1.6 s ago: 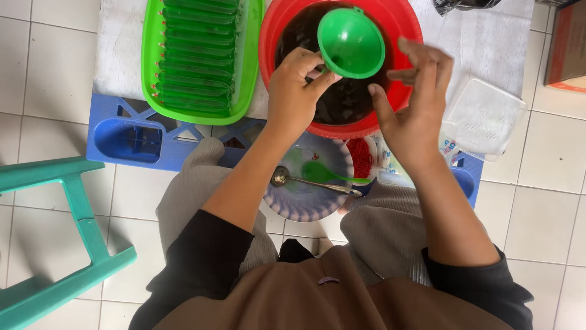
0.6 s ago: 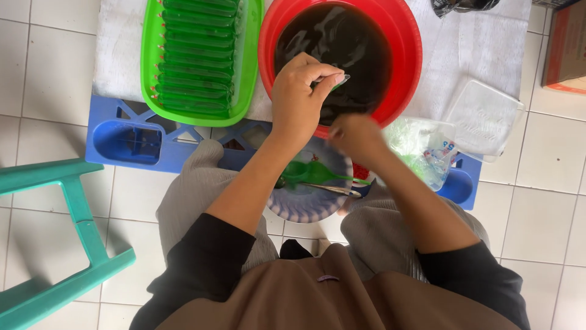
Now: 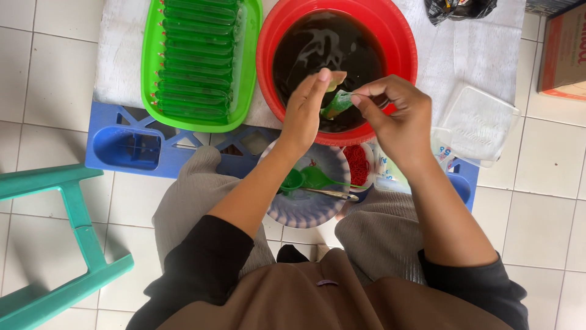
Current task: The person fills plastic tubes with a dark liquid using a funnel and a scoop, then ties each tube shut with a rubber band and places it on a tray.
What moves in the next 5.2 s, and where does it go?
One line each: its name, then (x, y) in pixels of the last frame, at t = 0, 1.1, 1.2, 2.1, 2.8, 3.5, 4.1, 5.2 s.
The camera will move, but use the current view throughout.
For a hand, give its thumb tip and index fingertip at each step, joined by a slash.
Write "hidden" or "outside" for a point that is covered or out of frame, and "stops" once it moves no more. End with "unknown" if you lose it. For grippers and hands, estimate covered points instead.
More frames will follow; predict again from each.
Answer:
plastic tube filled with green liquid: (336, 105) (348, 101) (344, 94) (339, 97) (343, 99) (328, 125) (327, 119) (312, 152)
left hand: (330, 76)/(347, 80) (351, 109)/(335, 86) (354, 95)/(348, 57) (348, 95)/(355, 76) (353, 77)/(354, 87) (325, 57)/(330, 65) (321, 53)/(329, 63) (343, 90)/(350, 102)
right hand: (356, 93)/(358, 92) (368, 93)/(370, 92) (365, 89)/(367, 90) (352, 82)/(355, 86) (324, 113)/(342, 103) (314, 124)/(333, 114) (307, 133)/(331, 119) (340, 87)/(340, 87)

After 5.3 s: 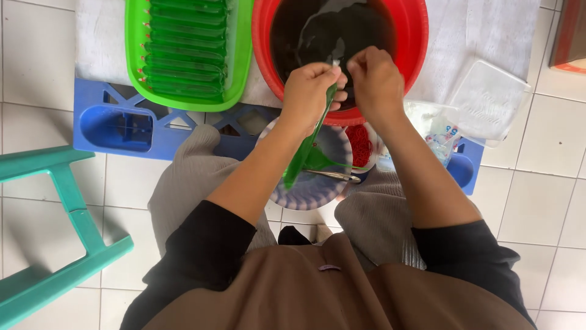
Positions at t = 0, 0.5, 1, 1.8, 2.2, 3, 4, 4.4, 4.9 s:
plastic tube filled with green liquid: (310, 134) (315, 113) (316, 122) (313, 125) (318, 123) (307, 125) (323, 27) (497, 47) (505, 67)
red rubber band: hidden hidden hidden (358, 65) (365, 62) (347, 74) (346, 38) (355, 38) (371, 39)
left hand: (338, 69)/(345, 80) (338, 41)/(350, 53) (345, 49)/(352, 60) (351, 60)/(355, 66) (350, 56)/(354, 61) (335, 58)/(340, 62) (324, 29)/(321, 37) (436, 118)/(445, 123) (379, 84)/(393, 88)
right hand: (356, 64)/(357, 66) (295, 141)/(300, 146) (340, 113)/(346, 107) (360, 69)/(361, 62) (374, 72)/(375, 68) (355, 77)/(353, 74) (386, 47)/(367, 51) (403, 51)/(390, 59) (392, 47)/(384, 61)

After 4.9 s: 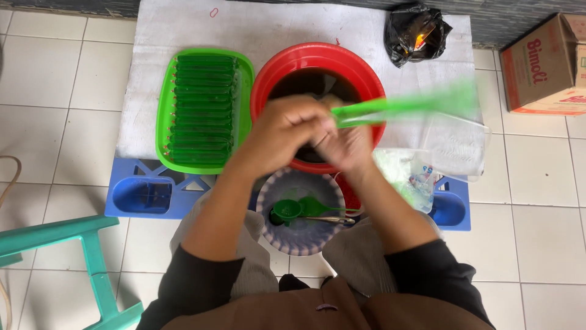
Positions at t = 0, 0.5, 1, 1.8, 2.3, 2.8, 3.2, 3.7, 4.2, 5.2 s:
plastic tube filled with green liquid: (398, 106) (300, 117) (372, 68) (383, 128) (307, 152) (304, 141) (304, 144) (303, 148) (306, 146) (307, 135)
red rubber band: (322, 102) (331, 100) hidden hidden (340, 108) hidden hidden hidden (310, 138) (312, 128)
left hand: (325, 126)/(335, 128) (313, 101)/(316, 112) (332, 102)/(333, 115) (317, 94)/(323, 104) (321, 101)/(328, 109) (296, 119)/(300, 126) (296, 123)/(299, 129) (301, 126)/(308, 131) (304, 128)/(311, 131) (300, 122)/(302, 119)
right hand: (342, 106)/(338, 115) (362, 99)/(360, 105) (323, 120)/(321, 137) (334, 99)/(334, 105) (360, 100)/(354, 111) (298, 136)/(296, 126) (297, 130)/(296, 134) (307, 154)/(311, 149) (307, 141)/(314, 145) (322, 128)/(310, 124)

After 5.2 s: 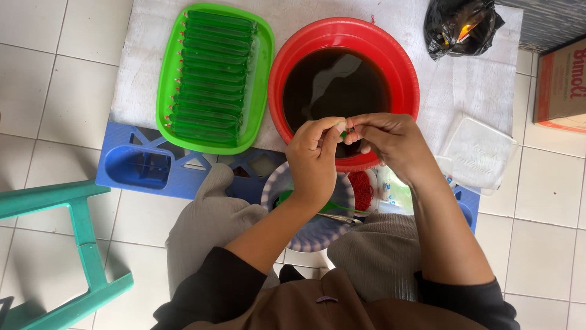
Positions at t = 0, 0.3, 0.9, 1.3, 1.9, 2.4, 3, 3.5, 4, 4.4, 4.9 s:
plastic tube filled with green liquid: (343, 137) (344, 142) (349, 146) (351, 140) (355, 129) (366, 142) (363, 141) (368, 143) (368, 142) (363, 142) (361, 143)
red rubber band: (351, 130) hidden hidden hidden hidden hidden hidden (377, 133) (376, 132) stops
left hand: (339, 122)/(342, 118) (346, 125)/(346, 124) (355, 122)/(354, 119) (359, 123)/(357, 119) (361, 151)/(368, 117) (374, 147)/(382, 118) (372, 148)/(376, 119) (378, 148)/(381, 122) (375, 148)/(378, 120) stops
right hand: (360, 130)/(347, 123) (349, 135)/(348, 131) (357, 127)/(360, 128) (359, 128)/(367, 131) (364, 127)/(377, 131) (369, 134)/(380, 131) (373, 131)/(380, 132) (377, 131)/(377, 128) (377, 129)/(383, 126) (375, 130)/(381, 130) (375, 130)/(376, 129)

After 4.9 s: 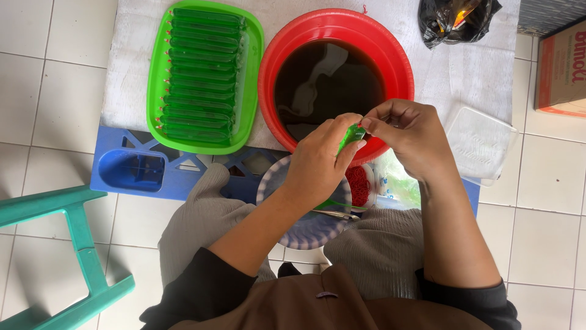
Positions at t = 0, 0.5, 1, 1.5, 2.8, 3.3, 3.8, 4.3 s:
plastic tube filled with green liquid: (350, 139) (343, 170) (338, 167) (349, 158) (263, 84) (196, 76) (209, 74) (212, 71)
red rubber band: (361, 126) (365, 125) (365, 123) (348, 105) (211, 55) (157, 63) (169, 70) (170, 66)
left hand: (362, 141)/(362, 118) (370, 144)/(362, 119) (368, 140)/(363, 116) (354, 130)/(343, 106) (250, 72)/(249, 90) (189, 72)/(177, 80) (194, 94)/(201, 85) (202, 64)/(193, 79)
right hand: (364, 125)/(365, 124) (368, 118)/(372, 118) (364, 116)/(368, 116) (369, 111)/(364, 104) (361, 117)/(368, 94) (367, 107)/(370, 94) (360, 102)/(363, 92) (356, 104)/(358, 93)

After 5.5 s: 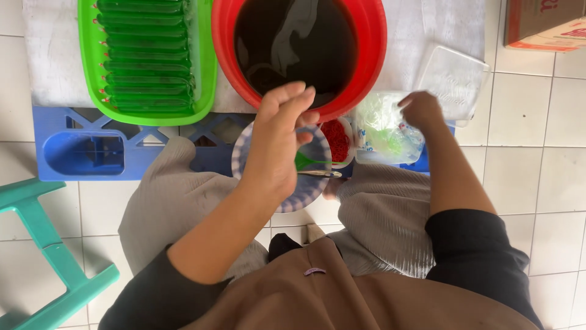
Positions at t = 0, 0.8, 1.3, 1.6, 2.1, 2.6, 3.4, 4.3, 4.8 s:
green plastic funnel: hidden hidden hidden hidden hidden hidden (267, 177) (329, 32) (325, 23)
empty clear plastic tube: hidden hidden hidden hidden hidden (319, 117) (273, 90) (286, 68) (279, 96)
left hand: (309, 90)/(303, 85) (302, 86)/(297, 88) (305, 89)/(299, 91) (303, 94)/(295, 96) (304, 90)/(298, 92) (323, 125)/(321, 110) (271, 92)/(268, 92) (287, 72)/(283, 76) (288, 68)/(287, 75)
right hand: (403, 114)/(399, 109) (379, 109)/(386, 104) (371, 113)/(374, 108) (375, 124)/(373, 115) (386, 139)/(393, 135) (328, 107)/(324, 96) (282, 174)/(280, 175) (350, 60)/(353, 62) (346, 62)/(344, 62)

